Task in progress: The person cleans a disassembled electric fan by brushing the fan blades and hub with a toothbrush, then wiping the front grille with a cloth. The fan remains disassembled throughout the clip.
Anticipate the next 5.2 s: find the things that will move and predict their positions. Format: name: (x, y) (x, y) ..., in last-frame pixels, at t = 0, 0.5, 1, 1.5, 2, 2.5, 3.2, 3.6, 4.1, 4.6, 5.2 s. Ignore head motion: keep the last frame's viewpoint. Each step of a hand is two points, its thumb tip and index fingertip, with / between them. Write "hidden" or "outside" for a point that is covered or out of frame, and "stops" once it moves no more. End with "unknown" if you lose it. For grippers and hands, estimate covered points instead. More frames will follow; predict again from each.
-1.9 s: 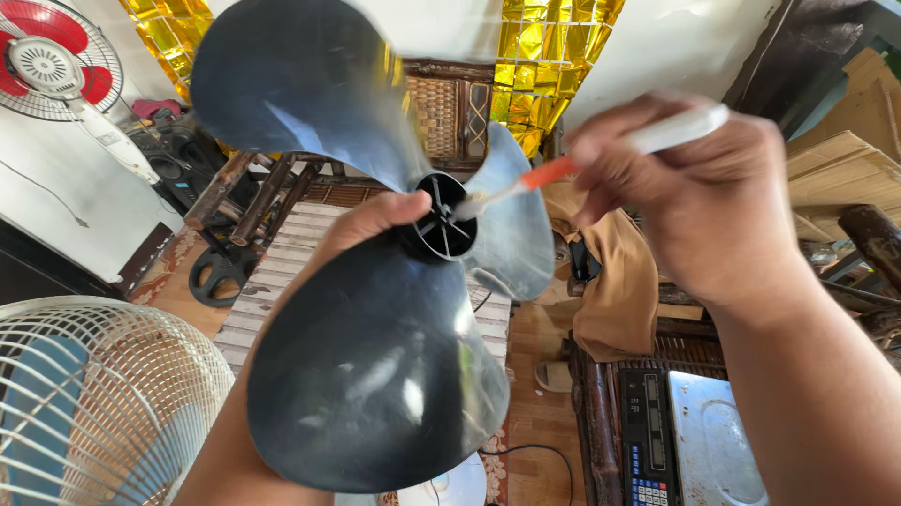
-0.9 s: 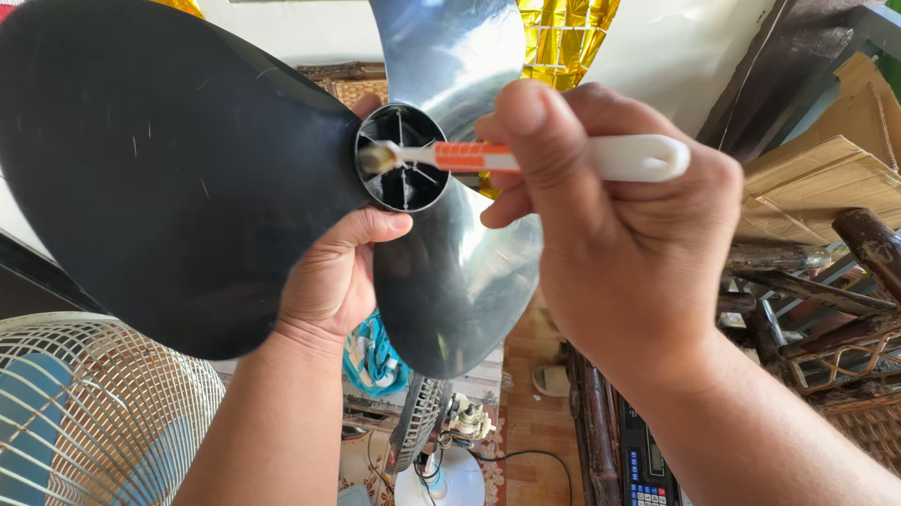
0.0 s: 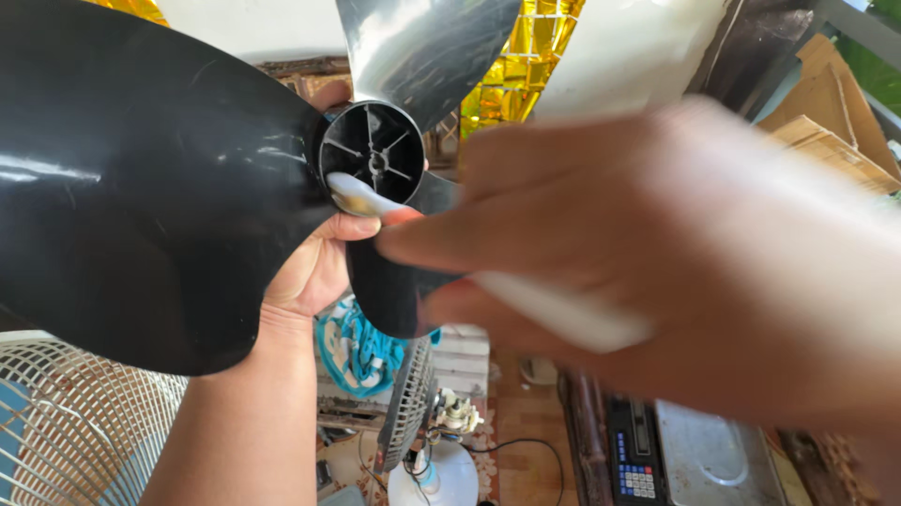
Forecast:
black three-blade fan propeller: (370, 157) (374, 137) (399, 167) (418, 165) (456, 178) (455, 176) (447, 135) (484, 142) (459, 157) (448, 182) (465, 181)
white and orange toothbrush: (472, 264) (507, 227) (455, 284) (532, 238) (574, 235) (603, 213) (602, 221) (538, 246) (615, 240) (615, 254) (596, 241)
left hand: (360, 218)/(329, 93) (389, 225)/(350, 80) (393, 228)/(346, 116) (417, 224)/(345, 95) (452, 233)/(398, 106) (451, 199)/(408, 73) (439, 178)/(413, 66) (456, 170)/(436, 61) (437, 156)/(434, 80) (458, 175)/(461, 134) (470, 179)/(480, 153)
right hand: (457, 319)/(404, 260) (467, 236)/(447, 192) (408, 313)/(389, 247) (509, 279)/(473, 232) (571, 279)/(533, 254) (660, 218)/(590, 217) (628, 246)/(616, 246) (557, 256)/(546, 271) (629, 257)/(630, 257) (615, 269)/(617, 261) (593, 272)/(601, 259)

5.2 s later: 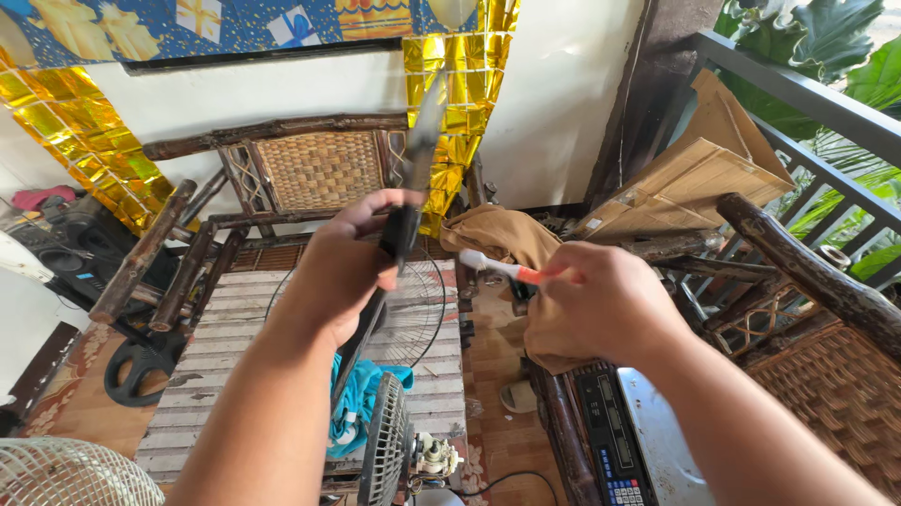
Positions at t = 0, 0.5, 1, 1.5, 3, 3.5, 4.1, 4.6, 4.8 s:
black three-blade fan propeller: (398, 236) (395, 258) (413, 265) (411, 269) (420, 279) (433, 282) (419, 276) (429, 267) (439, 267)
white and orange toothbrush: (529, 275) (533, 261) (542, 275) (542, 260) (574, 263) (562, 258) (569, 255) (552, 262) (527, 293)
left hand: (402, 234)/(409, 207) (387, 278)/(396, 258) (398, 274)/(405, 278) (396, 277)/(405, 286) (414, 274)/(429, 291) (389, 274)/(412, 278) (391, 292)/(410, 280) (384, 322)/(395, 275) (402, 333)/(412, 282)
right hand: (531, 306)/(537, 291) (533, 275)/(541, 279) (556, 280)/(552, 279) (562, 273)/(560, 267) (584, 269)/(585, 265) (566, 274)/(564, 268) (584, 268)/(586, 268) (572, 275)/(565, 287) (554, 296)/(561, 309)

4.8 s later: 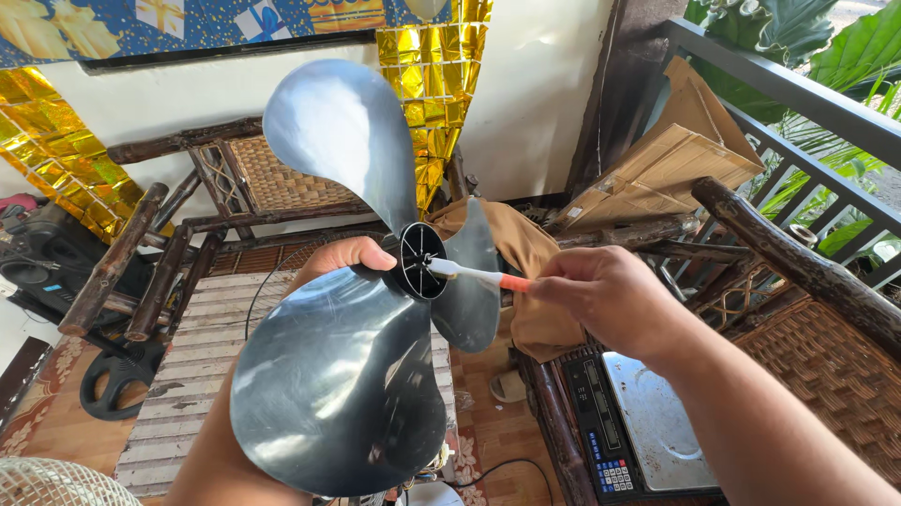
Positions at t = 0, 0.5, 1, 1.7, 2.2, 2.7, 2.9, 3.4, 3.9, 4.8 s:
black three-blade fan propeller: (418, 261) (423, 274) (416, 277) (404, 294) (386, 322) (334, 318) (295, 328) (214, 343) (231, 399) (193, 438)
white and orange toothbrush: (512, 282) (497, 249) (521, 235) (501, 250) (428, 264) (483, 254) (521, 284) (470, 378) (418, 356) (424, 329)
blue and white cloth: (277, 400) (277, 400) (277, 400) (277, 400) (277, 400) (277, 400) (277, 400) (277, 400) (277, 400) (313, 378)
left hand: (383, 331)/(392, 278) (363, 294)/(394, 299) (348, 304)/(380, 294) (346, 296)/(379, 287) (301, 357)/(336, 338) (282, 330)/(314, 321) (279, 318)/(293, 314) (240, 346)/(171, 332) (238, 385)/(220, 403) (308, 391)/(307, 404)
right hand: (539, 285)/(546, 297) (520, 253)/(525, 243) (544, 241)/(550, 222) (534, 250)/(552, 248) (452, 259)/(452, 246) (524, 262)/(533, 268) (546, 293)/(548, 295) (477, 383)/(475, 391) (425, 365)/(425, 370) (417, 349)/(417, 357)

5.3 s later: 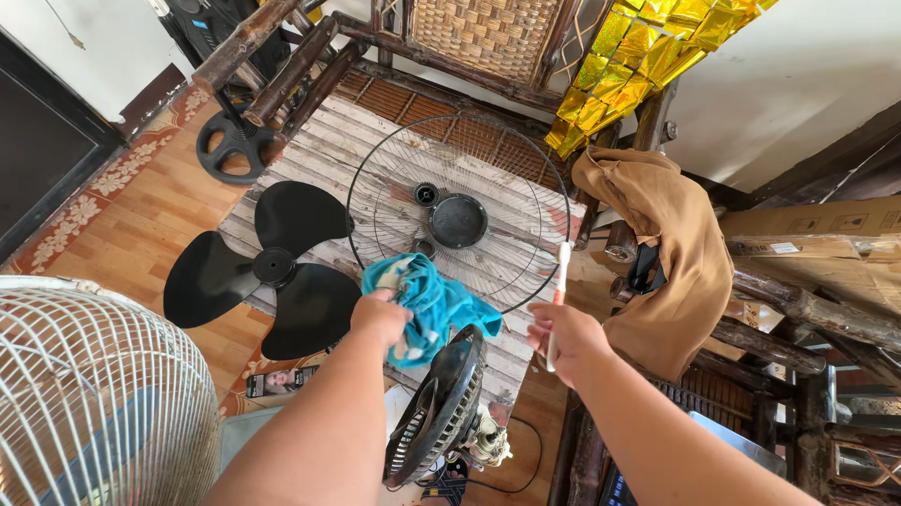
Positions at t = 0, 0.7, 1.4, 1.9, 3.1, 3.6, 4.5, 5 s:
white and orange toothbrush: (558, 302) (586, 297) (527, 295) (604, 297) (649, 352) (575, 333) (778, 345) (831, 403)
blue and white cloth: (425, 305) (386, 349) (403, 350) (431, 374) stops
black wire fan grille: (458, 221) (458, 221) (455, 213) (523, 179) (502, 250) (499, 252) (547, 304) (547, 304)
round black ribbed blade cap: (425, 194) (425, 194) (425, 194) (472, 154) hidden (488, 199) (677, 274) (772, 306)
black plastic ring nut: (422, 249) (422, 249) (422, 249) (493, 226) (451, 238) (462, 241) (642, 330) (808, 438)
left hand: (412, 313)/(404, 291) (337, 306)/(349, 308) (390, 312)/(392, 315) (381, 275)/(351, 245) (460, 251)/(444, 228) (470, 171)/(510, 198) (691, 227)/(680, 274) (851, 256)/(845, 343)
right hand: (534, 309)/(533, 313) (556, 300)/(549, 305) (503, 282)/(502, 300) (571, 286)/(572, 291) (614, 342)/(608, 353) (545, 320)/(541, 331) (802, 374)/(756, 352) (871, 436)/(818, 413)

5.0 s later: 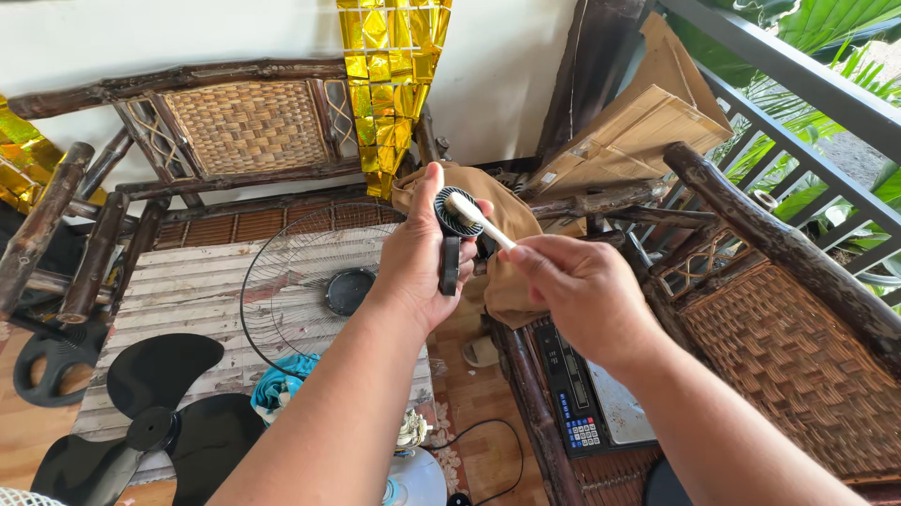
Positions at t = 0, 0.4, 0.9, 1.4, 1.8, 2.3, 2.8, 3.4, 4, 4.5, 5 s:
white and orange toothbrush: (507, 245) (522, 233) (525, 228) (566, 225) (542, 233) (554, 240) (648, 209) (585, 211) (614, 198) (596, 229) (631, 199)
round black ribbed blade cap: (455, 211) (475, 216) (464, 220) (460, 206) (449, 195) (484, 203) (497, 262) (493, 247) (495, 249) (491, 235) (494, 232)
black plastic ring nut: (449, 266) (462, 272) (448, 278) (444, 266) (441, 256) (494, 261) (568, 213) (514, 196) (521, 201) (519, 190) (535, 190)
left hand: (433, 163)/(484, 208) (451, 152)/(500, 203) (451, 164)/(499, 209) (452, 155)/(455, 198) (436, 147)/(451, 182) (455, 157)/(475, 210) (520, 198)/(520, 215) (477, 160)/(531, 192) (489, 164)/(538, 194) (486, 157)/(530, 175) (496, 164)/(516, 180)
right hand: (525, 249)/(514, 255) (530, 247)/(520, 251) (551, 234)/(548, 220) (565, 236)/(569, 221) (556, 255)/(547, 257) (503, 257)/(500, 264) (581, 226)/(585, 230) (604, 215)/(580, 251) (613, 214)/(612, 243) (610, 234)/(613, 277) (634, 211)/(636, 258)

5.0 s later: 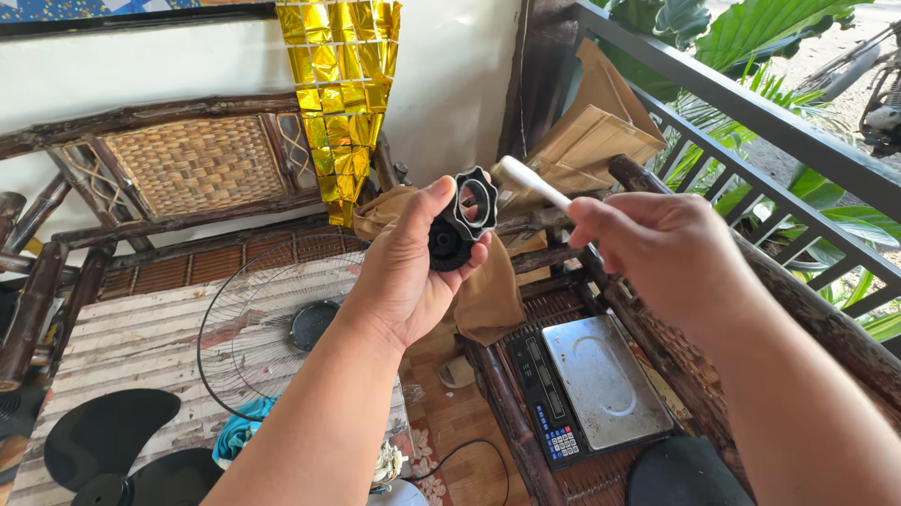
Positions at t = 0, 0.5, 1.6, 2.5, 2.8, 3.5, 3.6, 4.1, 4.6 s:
white and orange toothbrush: (566, 205) (548, 237) (586, 218) (590, 213) (559, 228) (552, 219) (544, 238) (538, 247) (433, 273)
round black ribbed blade cap: (445, 245) (434, 232) (463, 259) (471, 254) (470, 264) (463, 272) (464, 271) (441, 279) (311, 327)
black plastic ring nut: (474, 202) (456, 192) (487, 227) (506, 207) (492, 225) (479, 227) (478, 225) (450, 234) (298, 297)
left hand: (440, 182)/(462, 196) (428, 176)/(456, 176) (471, 203)/(472, 225) (514, 220)/(505, 226) (485, 196)/(492, 224) (454, 178)/(485, 244) (451, 171)/(483, 239) (425, 184)/(459, 240) (272, 284)/(308, 281)
right hand: (569, 215)/(577, 258) (551, 236)/(564, 282) (586, 217)/(589, 251) (593, 216)/(600, 246) (567, 235)/(594, 246) (561, 230)/(566, 241) (554, 245)/(567, 268) (534, 242)/(546, 277) (442, 270)/(451, 305)

